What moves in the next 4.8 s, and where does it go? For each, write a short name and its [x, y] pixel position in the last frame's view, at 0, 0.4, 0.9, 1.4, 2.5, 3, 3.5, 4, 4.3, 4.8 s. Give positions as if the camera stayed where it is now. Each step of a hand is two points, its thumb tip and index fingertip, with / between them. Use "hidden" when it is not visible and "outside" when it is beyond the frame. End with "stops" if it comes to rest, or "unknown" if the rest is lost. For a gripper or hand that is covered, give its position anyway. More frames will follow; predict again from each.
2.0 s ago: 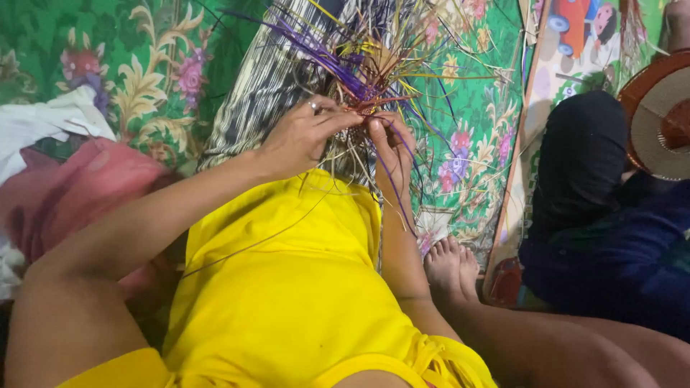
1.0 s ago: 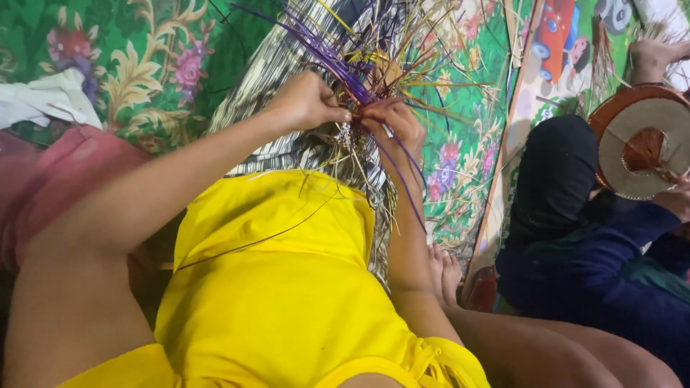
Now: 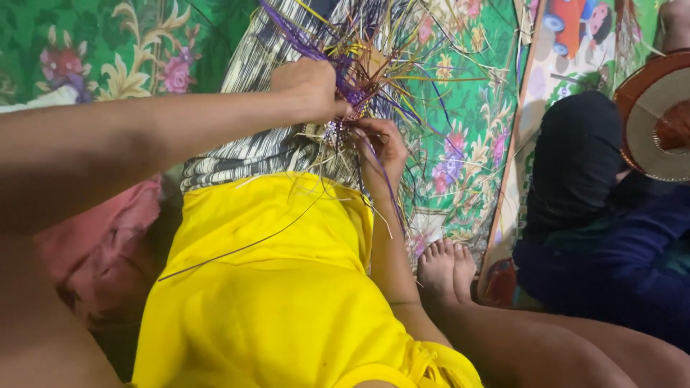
woven straw piece with purple, yellow and orange strands: [354, 103] [354, 103] [354, 104] [359, 103] [345, 69] [338, 110] [339, 109] [331, 104] stops
left hand: [359, 112]/[319, 108] [354, 122]/[321, 105] [330, 116]/[322, 112] [348, 126]/[319, 119] [319, 117]/[318, 122] [318, 122]/[318, 116] [316, 123]/[318, 122] [316, 120]/[320, 117] stops
right hand: [354, 132]/[359, 124] [356, 128]/[355, 123] [357, 126]/[356, 125] [356, 126]/[355, 125] [296, 101]/[289, 104] [376, 147]/[372, 140] [331, 139]/[336, 122] [336, 126]/[329, 117] [329, 140]/[320, 128] [326, 123]/[326, 115]

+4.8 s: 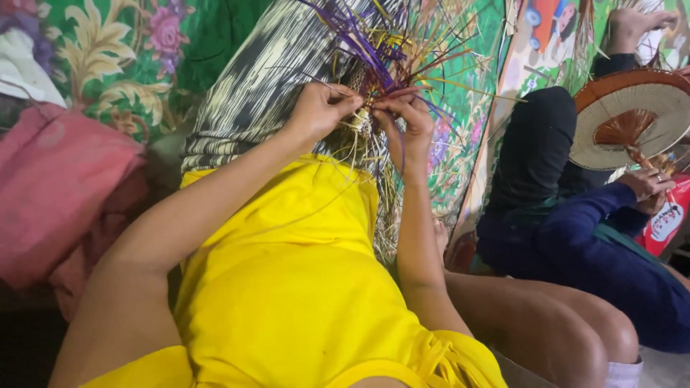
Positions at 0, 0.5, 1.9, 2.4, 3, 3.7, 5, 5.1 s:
woven straw piece with purple, yellow and orange strands: [377, 92] [378, 87] [369, 79] [371, 79] [379, 104] [377, 106] [388, 79] [390, 85]
left hand: [359, 101]/[361, 99] [360, 107]/[362, 106] [312, 101]/[322, 85] [338, 126]/[352, 130] [350, 163]/[365, 134] [350, 176]/[377, 128] [378, 102]/[371, 106] [375, 101]/[371, 106]
right hand: [374, 110]/[377, 103] [379, 103]/[384, 98] [365, 103]/[372, 99] [366, 102]/[373, 98] [378, 126]/[386, 123] [381, 127]/[387, 125] [387, 88]/[386, 89] [397, 74]/[399, 70]

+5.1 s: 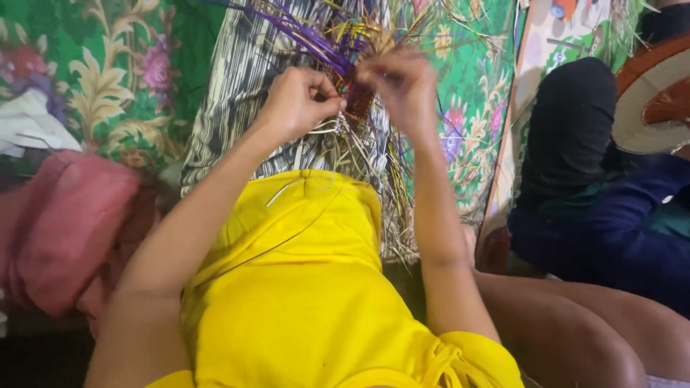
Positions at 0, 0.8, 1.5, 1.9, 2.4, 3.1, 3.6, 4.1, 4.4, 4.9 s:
left hand: [343, 104]/[338, 110] [344, 117]/[331, 110] [339, 105]/[332, 98] [348, 100]/[332, 103] [345, 104]/[330, 102] [348, 102]/[333, 97] [343, 108]/[337, 102] [344, 107]/[337, 105] [350, 109]/[333, 105] [347, 112]/[331, 108]
right hand: [359, 74]/[359, 70] [354, 97]/[366, 84] [364, 79]/[367, 81] [344, 133]/[346, 130] [400, 185]/[408, 195] [352, 99]/[352, 98] [363, 36]/[365, 41] unknown

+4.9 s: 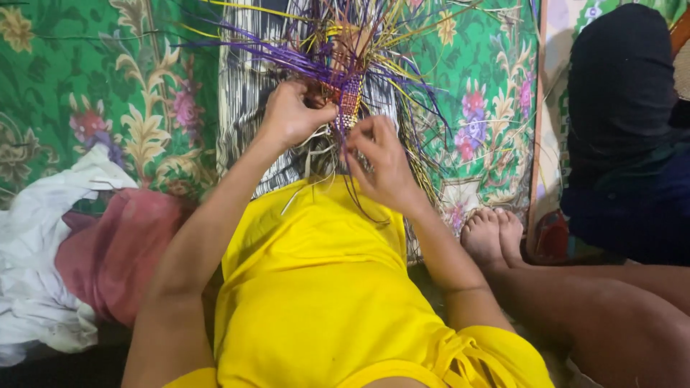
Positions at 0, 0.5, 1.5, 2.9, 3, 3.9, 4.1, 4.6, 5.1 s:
woven straw piece with purple, yellow and orange strands: [347, 93] [334, 86] [331, 92] [321, 89] [321, 89] [332, 94] [339, 93] [341, 89] [339, 86]
left hand: [339, 116]/[325, 115] [337, 115]/[320, 108] [336, 115]/[317, 109] [319, 121]/[321, 115] [318, 121]/[317, 115] [318, 109]/[319, 108] [319, 110]/[318, 111] [334, 105]/[330, 98] [326, 97]/[322, 89]
right hand: [347, 155]/[352, 155] [350, 104]/[342, 91] [338, 119]/[333, 118] [321, 107]/[322, 102] [320, 108]/[322, 103] [345, 109]/[347, 109] [347, 106]/[354, 107] [343, 106]/[351, 112] [340, 103]/[349, 110]

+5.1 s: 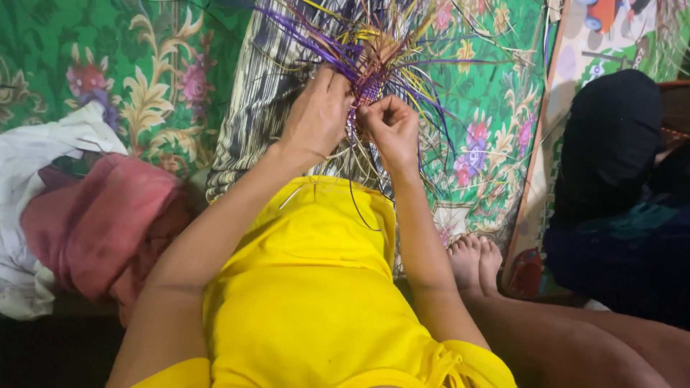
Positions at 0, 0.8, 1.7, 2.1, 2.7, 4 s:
woven straw piece with purple, yellow and orange strands: [364, 91] [366, 93] [368, 96] [379, 96] [369, 105] [358, 96]
left hand: [349, 99]/[347, 91] [354, 110]/[349, 100] [348, 116]/[334, 106] [363, 113]/[367, 105] [357, 111]/[360, 112] [349, 107]/[350, 102]
right hand: [362, 108]/[370, 116] [369, 111]/[378, 117] [378, 125]/[379, 121] [392, 107]/[395, 101] [362, 77]/[355, 76] [357, 115]/[360, 110]

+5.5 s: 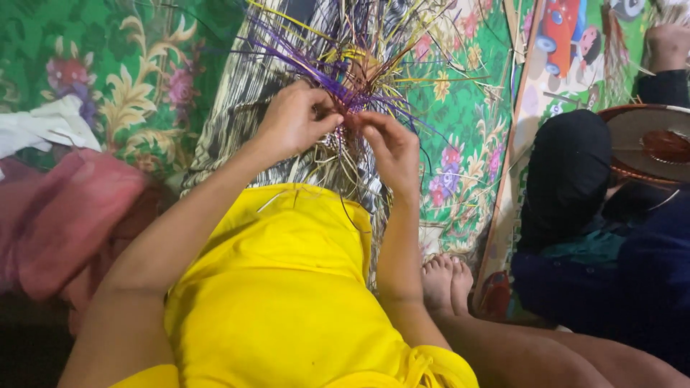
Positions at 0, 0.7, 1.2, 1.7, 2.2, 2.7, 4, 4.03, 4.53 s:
woven straw piece with purple, yellow and orange strands: [351, 107] [347, 107] [350, 102] [345, 103] [350, 102] [349, 94] [328, 108] stops
left hand: [337, 122]/[330, 115] [333, 122]/[325, 127] [343, 120]/[328, 118] [335, 119]/[331, 116] [349, 124]/[342, 116] [346, 113]/[341, 111] [316, 112]/[309, 110] [315, 112]/[309, 110] [301, 123]/[298, 133]
right hand: [363, 127]/[359, 114] [347, 133]/[349, 120] [347, 130]/[346, 115] [345, 128]/[348, 113] [343, 119]/[345, 121] [340, 125]/[340, 126] [334, 133]/[336, 132] [334, 133]/[337, 132] [341, 138]/[337, 130]

